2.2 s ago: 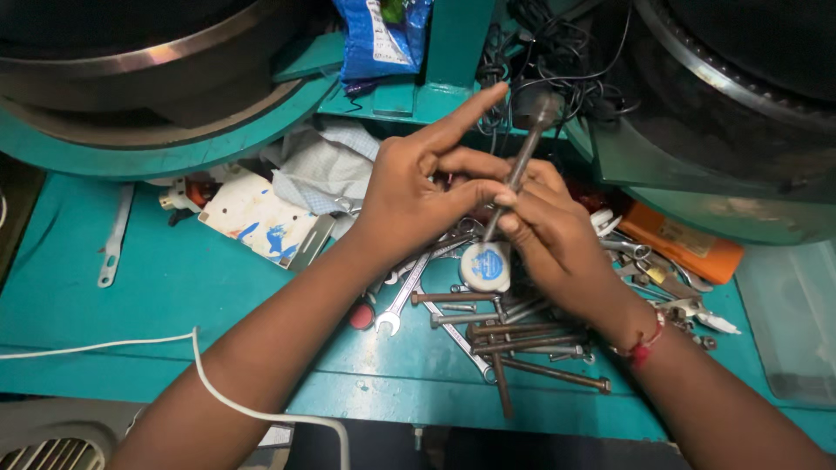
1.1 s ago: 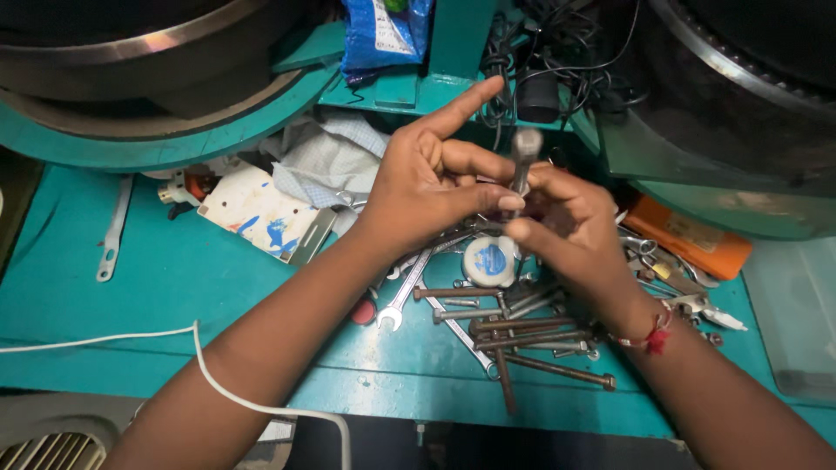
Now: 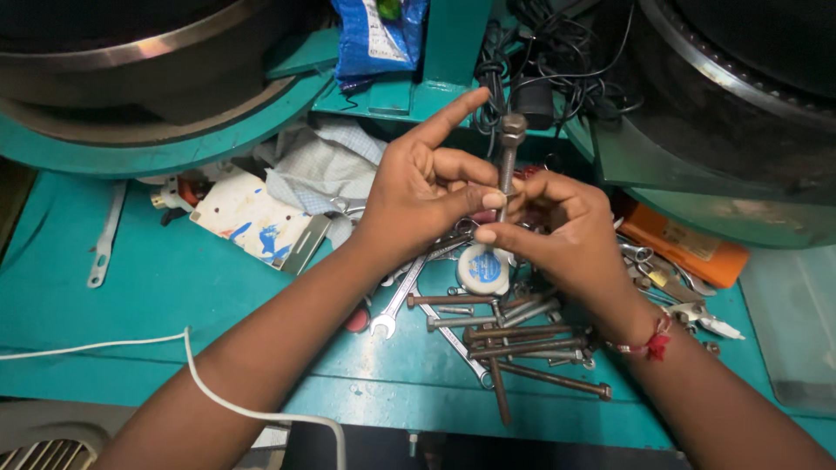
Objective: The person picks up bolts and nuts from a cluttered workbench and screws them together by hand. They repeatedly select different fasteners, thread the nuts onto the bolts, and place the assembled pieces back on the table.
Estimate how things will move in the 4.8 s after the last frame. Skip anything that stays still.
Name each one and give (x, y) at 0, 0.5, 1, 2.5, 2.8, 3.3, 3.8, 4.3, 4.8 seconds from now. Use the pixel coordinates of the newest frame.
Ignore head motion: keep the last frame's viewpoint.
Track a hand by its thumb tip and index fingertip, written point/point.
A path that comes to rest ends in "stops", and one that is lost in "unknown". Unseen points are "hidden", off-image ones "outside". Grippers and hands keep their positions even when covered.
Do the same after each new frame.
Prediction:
long steel hex bolt with nuts threaded on: (506, 180) (502, 183) (495, 176) (495, 183) (497, 180) (496, 190) (497, 190) (499, 198) (504, 195)
left hand: (497, 196)/(480, 87) (497, 197)/(482, 89) (488, 191)/(475, 95) (488, 195)/(467, 88) (488, 194)/(470, 89) (490, 196)/(475, 91) (489, 197)/(478, 99) (492, 198)/(481, 104) (495, 192)/(487, 93)
right hand: (488, 224)/(494, 203) (488, 227)/(492, 211) (496, 217)/(483, 196) (495, 218)/(487, 196) (511, 210)/(491, 189) (494, 217)/(488, 191) (506, 212)/(506, 180) (500, 220)/(503, 173) (510, 216)/(504, 185)

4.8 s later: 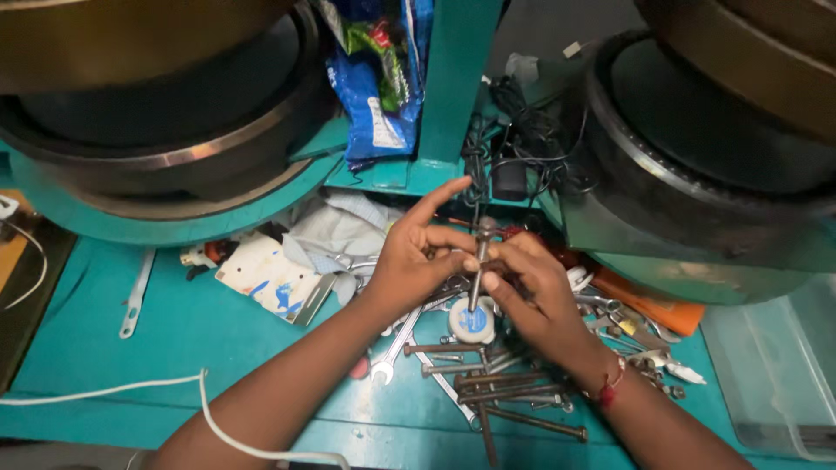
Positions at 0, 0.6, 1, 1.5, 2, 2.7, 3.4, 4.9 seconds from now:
long steel hex bolt with nuts threaded on: (479, 262) (476, 253) (473, 257) (472, 251) (468, 256) (467, 267) (468, 266) (459, 267)
left hand: (471, 260)/(463, 182) (468, 254)/(457, 180) (468, 254)/(455, 180) (464, 250)/(460, 187) (459, 251)/(457, 188) (457, 254)/(453, 190) (457, 257)/(455, 191) (452, 247)/(452, 190)
right hand: (485, 279)/(479, 255) (473, 284)/(469, 245) (476, 277)/(467, 248) (471, 296)/(459, 254) (474, 278)/(453, 252) (469, 306)/(458, 283) (468, 306)/(454, 278) (463, 290)/(451, 278)

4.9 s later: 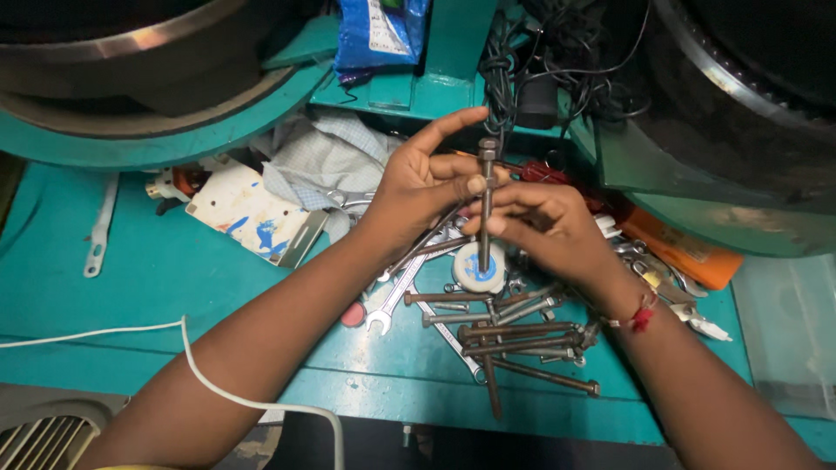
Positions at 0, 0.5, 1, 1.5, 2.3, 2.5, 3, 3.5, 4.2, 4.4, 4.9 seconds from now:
long steel hex bolt with nuts threaded on: (486, 204) (491, 203) (498, 213) (488, 210) (490, 217) (488, 213) (489, 213) (483, 217) (491, 220) (484, 222) (484, 221)
right hand: (488, 231)/(475, 216) (497, 219)/(477, 192) (493, 238)/(477, 185) (492, 233)/(472, 209) (495, 238)/(473, 199) (492, 244)/(475, 217) (480, 258)/(468, 229) (493, 248)/(470, 215) (484, 248)/(473, 219) (490, 245)/(470, 215) (484, 249)/(465, 222)

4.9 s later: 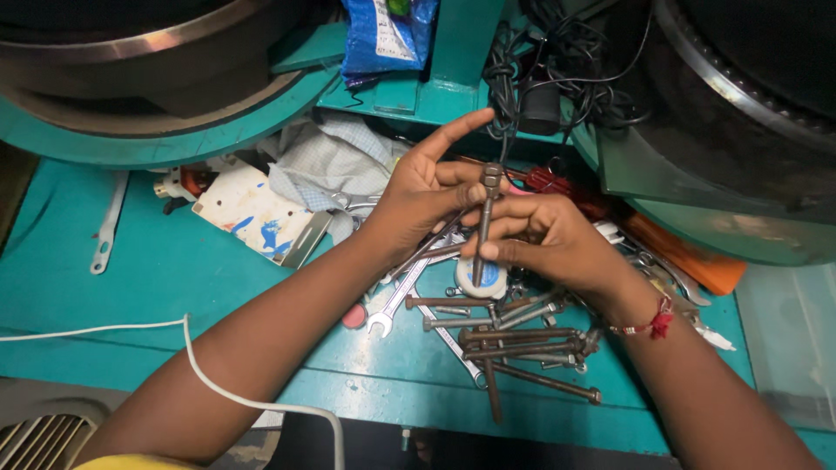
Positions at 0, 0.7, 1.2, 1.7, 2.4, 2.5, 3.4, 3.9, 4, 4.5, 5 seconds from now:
left hand: (483, 190)/(485, 113) (483, 193)/(486, 113) (482, 192)/(486, 114) (483, 186)/(473, 131) (481, 175)/(483, 133) (477, 168)/(484, 130) (475, 161)/(500, 177) (477, 165)/(504, 175) (479, 167)/(506, 173) (474, 160)/(507, 163) (491, 185)/(504, 168)
right hand: (485, 252)/(466, 224) (481, 253)/(468, 240) (477, 259)/(481, 251) (472, 254)/(489, 251) (475, 244)/(485, 244) (476, 243)/(484, 241) (487, 231)/(475, 242) (487, 232)/(474, 236) (487, 232)/(474, 236) (488, 227)/(471, 227) (486, 233)/(478, 230)

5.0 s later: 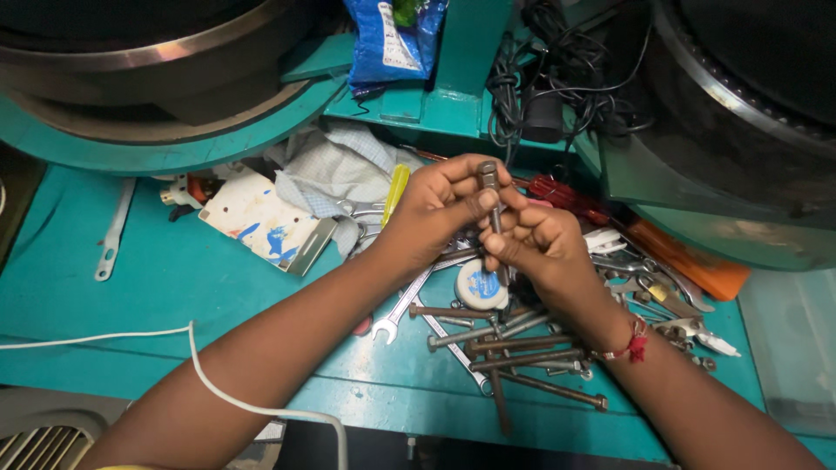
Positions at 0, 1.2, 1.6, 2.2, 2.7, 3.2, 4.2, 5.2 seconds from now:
long steel hex bolt with nuts threaded on: (495, 221) (518, 236) (512, 217) (520, 210) (535, 181) outside hidden hidden
left hand: (497, 193)/(510, 176) (502, 231)/(543, 211) (503, 204)/(529, 197) (514, 210)/(538, 193) (484, 189)/(511, 192) (557, 283)/(579, 261) (544, 272)/(552, 264) (512, 247)/(523, 240)
right hand: (491, 240)/(483, 237) (535, 238)/(520, 274) (533, 227)/(515, 265) (537, 229)/(510, 261) (560, 223)/(531, 226) outside outside (537, 290)/(530, 266)

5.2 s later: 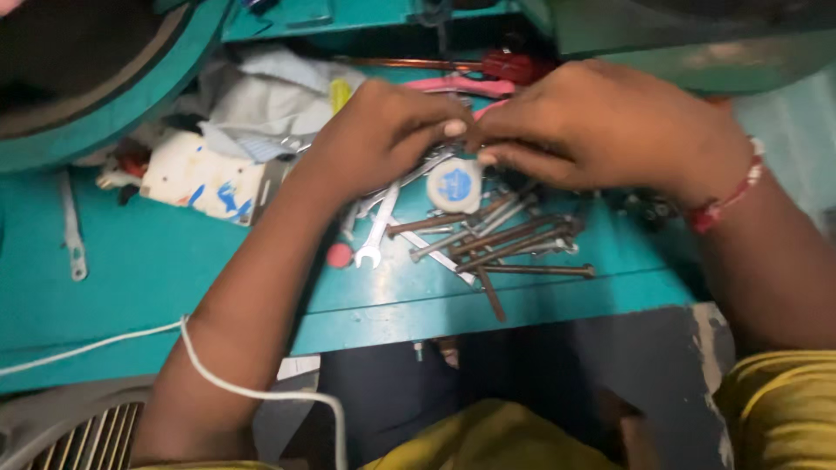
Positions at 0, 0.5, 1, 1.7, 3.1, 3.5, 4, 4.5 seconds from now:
long steel hex bolt: hidden (384, 168) (392, 162) (419, 131) (452, 76) (457, 91) (453, 93) (457, 104)
left hand: (457, 126)/(470, 114) (384, 73)/(368, 83) (374, 138)/(409, 114) (403, 119)/(419, 101) (426, 105)/(405, 105) (423, 113)/(403, 106) (421, 111)/(405, 103) (409, 110)/(389, 117)
right hand: (492, 169)/(481, 142) (471, 140)/(472, 132) (542, 157)/(528, 138) (562, 180)/(545, 163) (576, 168)/(591, 155) (586, 162)/(573, 154) (559, 184)/(545, 163) (517, 156)/(536, 136)

